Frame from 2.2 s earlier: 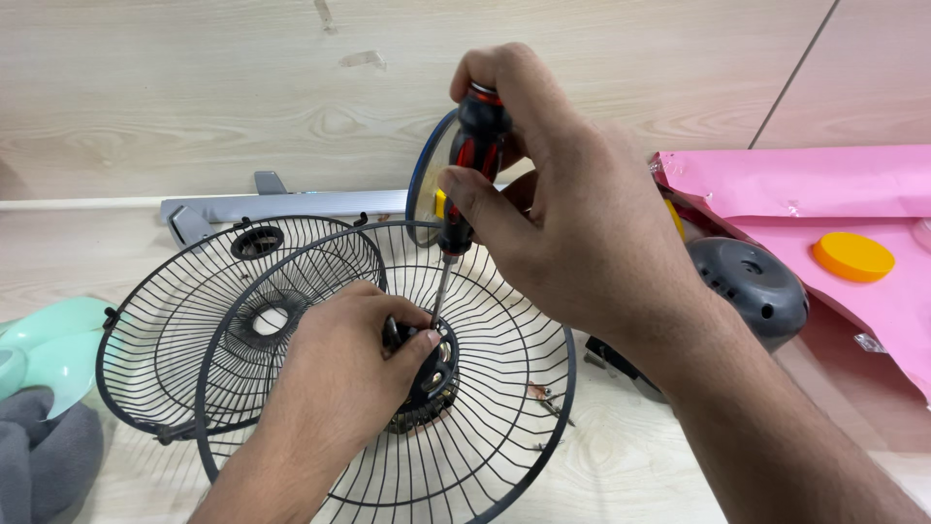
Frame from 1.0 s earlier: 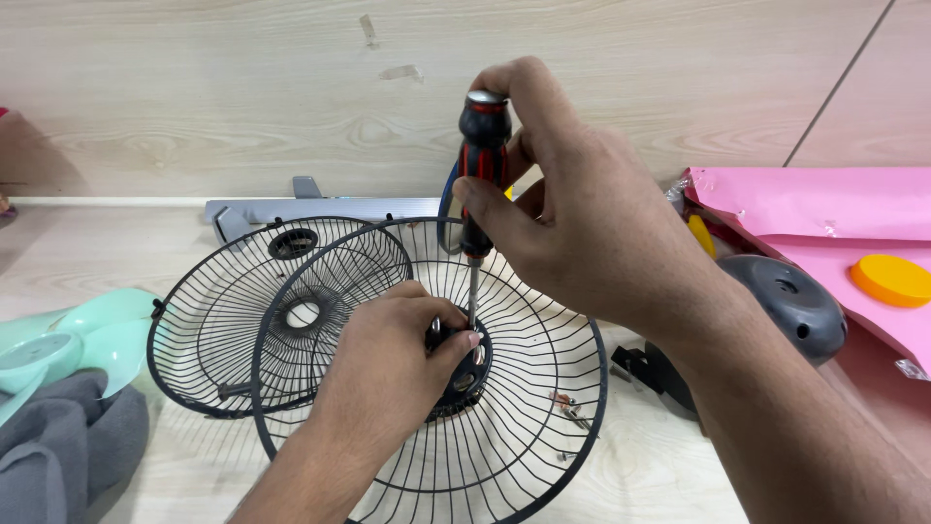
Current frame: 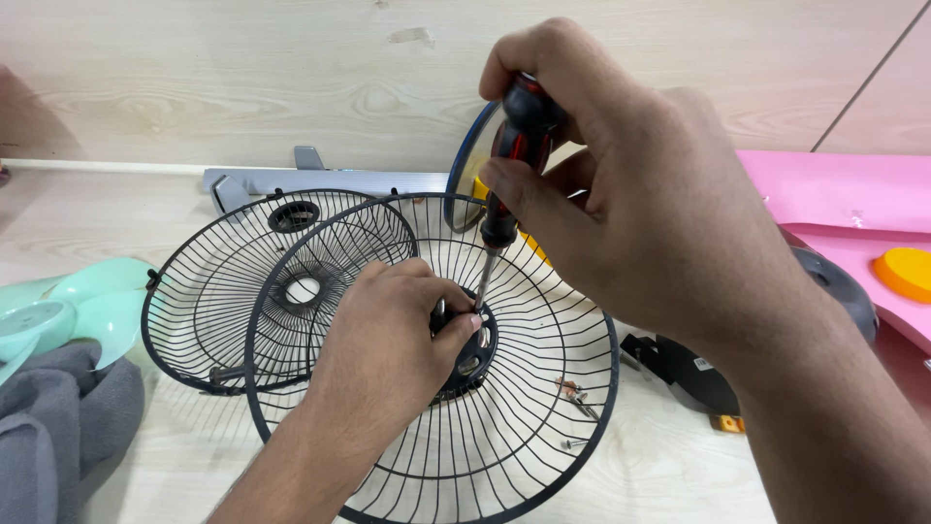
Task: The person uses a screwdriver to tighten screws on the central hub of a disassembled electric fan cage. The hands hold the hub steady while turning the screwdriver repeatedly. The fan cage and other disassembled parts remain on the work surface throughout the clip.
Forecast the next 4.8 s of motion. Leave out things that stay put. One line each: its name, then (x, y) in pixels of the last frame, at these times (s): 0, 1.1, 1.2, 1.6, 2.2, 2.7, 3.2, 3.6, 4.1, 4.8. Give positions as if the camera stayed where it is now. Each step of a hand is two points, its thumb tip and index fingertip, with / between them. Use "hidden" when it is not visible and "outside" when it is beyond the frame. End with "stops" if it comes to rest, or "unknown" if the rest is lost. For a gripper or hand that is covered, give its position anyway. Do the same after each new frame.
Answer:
red and black screwdriver: (509, 192) (517, 194) (522, 193) (494, 183) (497, 191) (497, 194) (460, 200) (497, 190) (514, 186) (507, 185)
left hand: (474, 331)/(462, 310) (477, 331)/(463, 310) (483, 335)/(463, 312) (482, 338)/(463, 309) (484, 352)/(459, 315) (486, 347)/(460, 303) (486, 350)/(455, 316) (482, 353)/(452, 315) (474, 399)/(459, 320) (486, 392)/(456, 310)
right hand: (502, 171)/(507, 98) (506, 176)/(520, 115) (504, 171)/(527, 106) (473, 147)/(447, 49) (459, 163)/(517, 112) (466, 132)/(455, 117) (429, 185)/(427, 161) (461, 168)/(492, 42) (526, 145)/(504, 63) (521, 152)/(489, 26)

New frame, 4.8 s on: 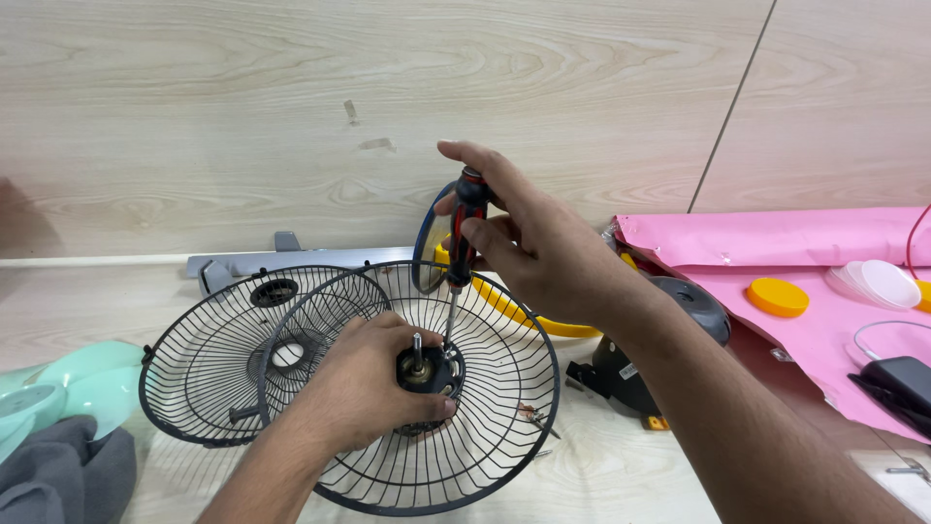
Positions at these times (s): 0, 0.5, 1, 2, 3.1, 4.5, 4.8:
red and black screwdriver: (463, 249) (462, 254) (462, 250) (471, 246) (474, 246) (454, 250) (444, 246)
right hand: (471, 226)/(443, 149) (456, 231)/(452, 191) (429, 219)/(462, 189) (451, 203)/(481, 191) (461, 220)/(450, 174) (451, 203)/(431, 202) (432, 218)/(418, 213)

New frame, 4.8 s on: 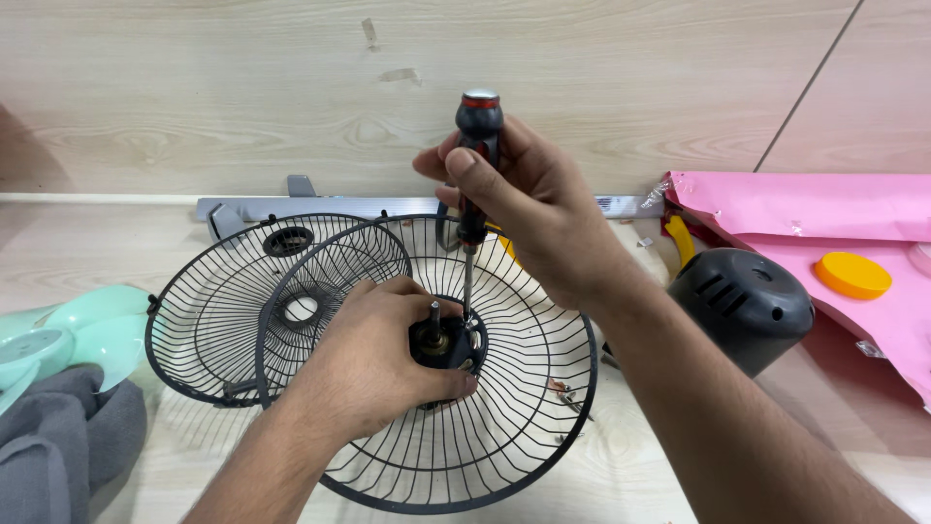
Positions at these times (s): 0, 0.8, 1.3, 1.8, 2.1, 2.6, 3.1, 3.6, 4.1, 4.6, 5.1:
red and black screwdriver: (474, 201) (510, 206) (477, 207) (502, 204) (500, 198) (502, 198) (493, 194) (479, 199) (498, 195) (506, 198) (509, 201)
left hand: (480, 392)/(453, 324) (476, 393)/(454, 332) (479, 391)/(452, 335) (479, 395)/(463, 335) (477, 397)/(455, 336) (480, 395)/(453, 330) (489, 395)/(463, 323) (477, 391)/(443, 333) (479, 384)/(441, 327) (472, 377)/(427, 329) (477, 379)/(432, 318)
right hand: (461, 164)/(443, 159) (467, 145)/(476, 201) (522, 137)/(433, 146) (530, 174)/(483, 139) (505, 208)/(500, 122) (513, 173)/(478, 79) (474, 172)/(478, 83) (486, 179)/(455, 81) (505, 169)/(495, 76) (490, 190)/(502, 86) (491, 194)/(496, 109)

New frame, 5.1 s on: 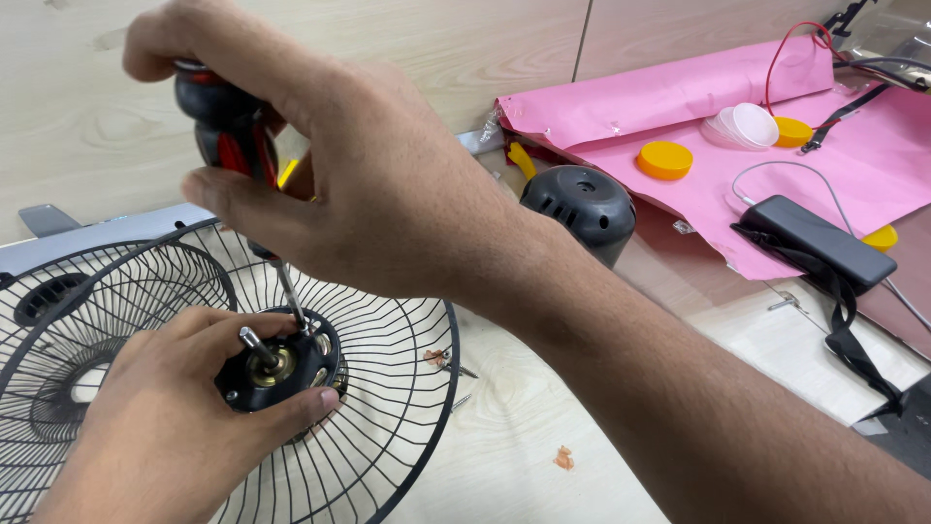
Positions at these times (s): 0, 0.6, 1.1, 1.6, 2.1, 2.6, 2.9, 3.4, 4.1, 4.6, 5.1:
red and black screwdriver: (252, 192) (245, 196) (254, 189) (271, 184) (246, 196) (270, 195) (257, 191) (280, 198) (249, 201) (260, 198) (239, 176)
left hand: (338, 395)/(272, 341) (329, 406)/(256, 344) (318, 403)/(244, 361) (330, 397)/(258, 342) (333, 401)/(262, 347) (328, 402)/(260, 344) (329, 404)/(255, 353) (337, 400)/(265, 337) (325, 405)/(256, 358) (329, 407)/(257, 348) (335, 391)/(264, 339)
right hand: (229, 188)/(158, 65) (251, 172)/(172, 66) (238, 158)/(216, 81) (236, 178)/(213, 65) (246, 171)/(172, 64) (245, 177)/(239, 97) (267, 169)/(163, 58) (246, 179)/(210, 70) (259, 155)/(168, 25) (182, 153)/(214, 56) (212, 118)/(137, 33)

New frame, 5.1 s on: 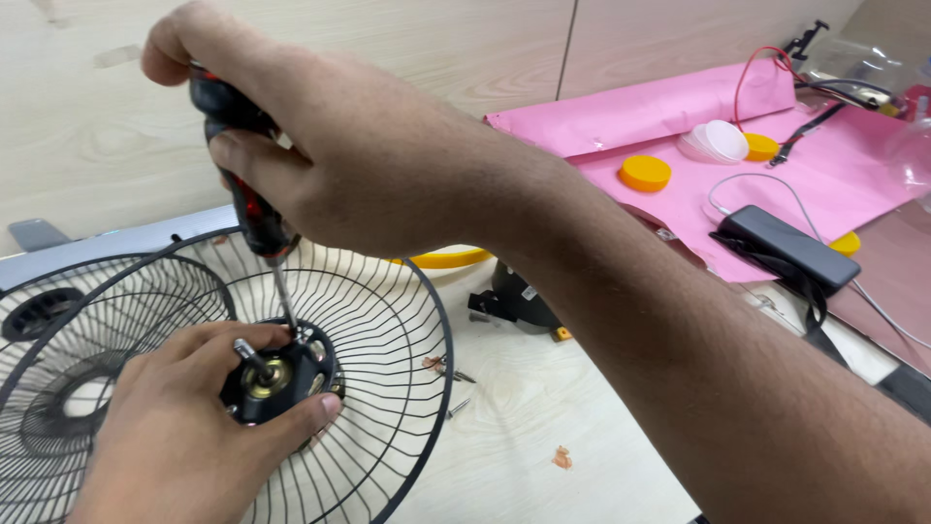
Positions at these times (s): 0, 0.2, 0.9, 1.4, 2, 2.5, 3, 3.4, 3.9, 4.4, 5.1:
red and black screwdriver: (255, 195) (233, 209) (285, 206) (297, 198) (280, 211) (302, 210) (302, 215) (257, 227) (268, 207) (268, 209) (283, 201)
left hand: (332, 404)/(261, 356) (329, 408)/(268, 356) (329, 408)/(267, 352) (330, 409)/(272, 352) (331, 406)/(262, 353) (334, 410)/(263, 357) (327, 414)/(250, 372) (329, 423)/(260, 364) (328, 420)/(257, 363) (335, 414)/(273, 362) (339, 418)/(262, 375)
right hand: (231, 143)/(169, 69) (207, 169)/(176, 115) (260, 161)/(252, 107) (265, 144)/(307, 109) (300, 173)/(187, 86) (278, 171)/(286, 111) (324, 174)/(274, 130) (229, 192)/(219, 147) (233, 162)/(227, 73) (233, 181)/(230, 102) (254, 167)/(245, 112)

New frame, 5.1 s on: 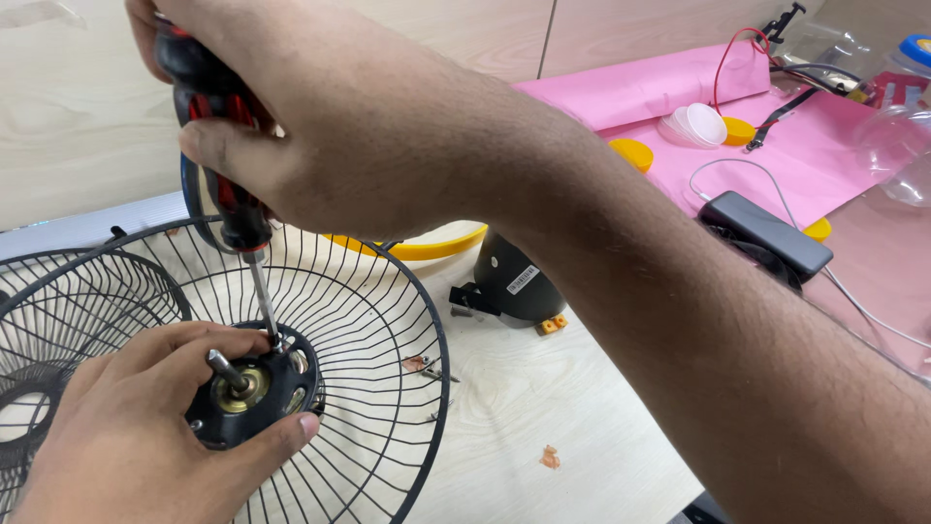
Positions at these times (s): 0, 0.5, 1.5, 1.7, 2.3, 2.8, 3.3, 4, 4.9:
red and black screwdriver: (231, 183) (251, 190) (206, 204) (188, 209) (207, 195) (258, 177) (199, 192) (236, 186) (205, 182)
left hand: (308, 419)/(221, 376) (303, 416)/(223, 362) (308, 416)/(238, 359) (303, 408)/(237, 353) (302, 410)/(237, 351) (292, 416)/(235, 359) (307, 416)/(244, 350) (306, 416)/(229, 365) (310, 409)/(252, 359)
right hand: (195, 143)/(179, 76) (185, 143)/(229, 61) (123, 132)/(134, 62) (128, 146)/(145, 73) (229, 176)/(175, 62) (260, 152)/(298, 81) (209, 171)/(151, 99) (197, 161)/(183, 34) (197, 166)/(185, 60)

